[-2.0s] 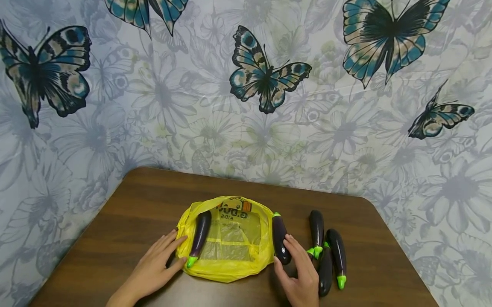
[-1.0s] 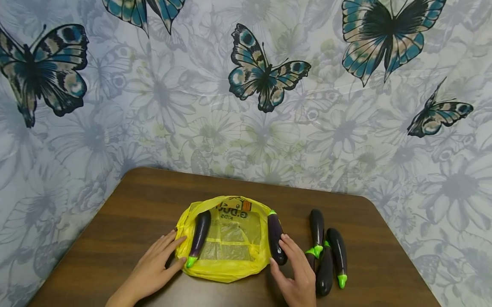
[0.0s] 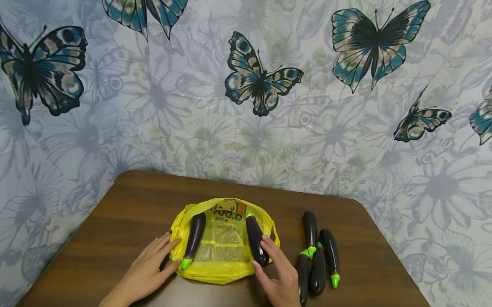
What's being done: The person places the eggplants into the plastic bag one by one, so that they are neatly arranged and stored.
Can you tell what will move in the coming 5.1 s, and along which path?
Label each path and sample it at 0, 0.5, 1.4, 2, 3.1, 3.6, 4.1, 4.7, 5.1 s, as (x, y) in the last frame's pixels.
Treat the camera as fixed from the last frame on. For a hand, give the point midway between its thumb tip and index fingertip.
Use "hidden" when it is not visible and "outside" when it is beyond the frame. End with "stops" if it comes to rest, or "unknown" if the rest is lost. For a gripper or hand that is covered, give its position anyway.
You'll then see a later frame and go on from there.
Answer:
purple eggplant with green stem: (256, 239) (245, 233) (226, 234) (220, 238) (212, 240) (209, 241) stops
right hand: (257, 254) (247, 249) (225, 250) (218, 252) (213, 259) (211, 260) (210, 261) (216, 260) (224, 262)

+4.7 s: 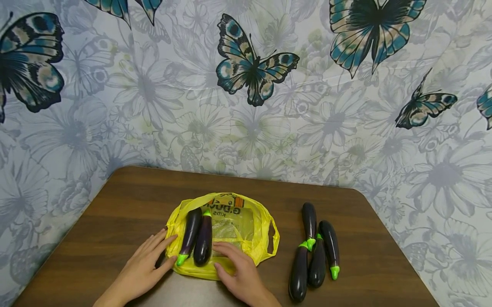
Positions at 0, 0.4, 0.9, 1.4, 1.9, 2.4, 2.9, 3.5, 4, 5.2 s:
right hand: (211, 258) (219, 260) (229, 260) (246, 249) (258, 244) (270, 239) (287, 235) (305, 234) (321, 233) (310, 246)

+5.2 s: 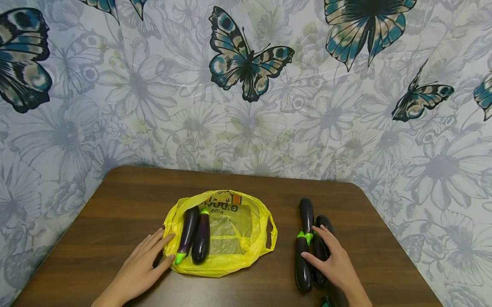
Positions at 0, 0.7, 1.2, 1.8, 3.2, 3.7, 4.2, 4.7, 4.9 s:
purple eggplant with green stem: (302, 263) (302, 257) (299, 256) (298, 248) (296, 235) (295, 233) (291, 232) stops
right hand: (308, 241) (306, 243) (300, 255) (299, 250) (302, 243) stops

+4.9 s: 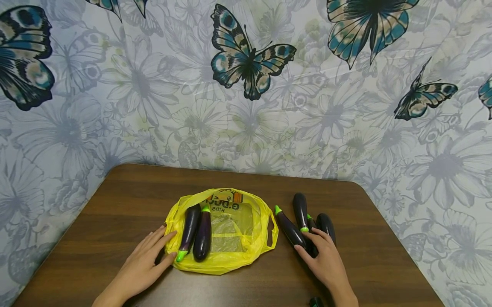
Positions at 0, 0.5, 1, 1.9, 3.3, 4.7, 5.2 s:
purple eggplant with green stem: (290, 229) (292, 229) (295, 225) (292, 222) (275, 224) (261, 229) (256, 228)
right hand: (299, 242) (300, 240) (303, 237) (300, 235) (284, 239) (272, 242) (268, 242)

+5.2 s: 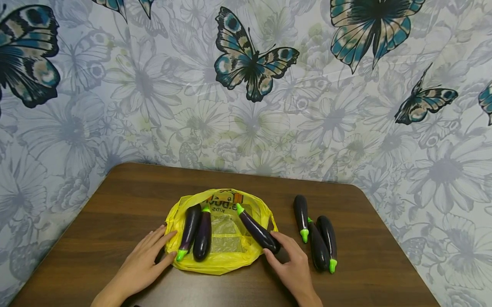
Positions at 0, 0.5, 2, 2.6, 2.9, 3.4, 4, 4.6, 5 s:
purple eggplant with green stem: (256, 229) (251, 231) (240, 232) (236, 232) (234, 230) (232, 230) (230, 231) (225, 231) (221, 232)
right hand: (268, 244) (261, 244) (248, 243) (244, 242) (241, 243) (238, 243) (235, 241) (232, 243) (228, 248)

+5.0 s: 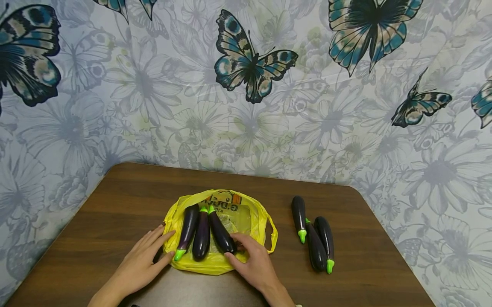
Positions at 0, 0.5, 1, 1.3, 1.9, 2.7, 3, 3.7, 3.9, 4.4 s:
right hand: (226, 248) (223, 250) (222, 251) (223, 250) (226, 250) (231, 248) (233, 248) (239, 247) (240, 246) (249, 246)

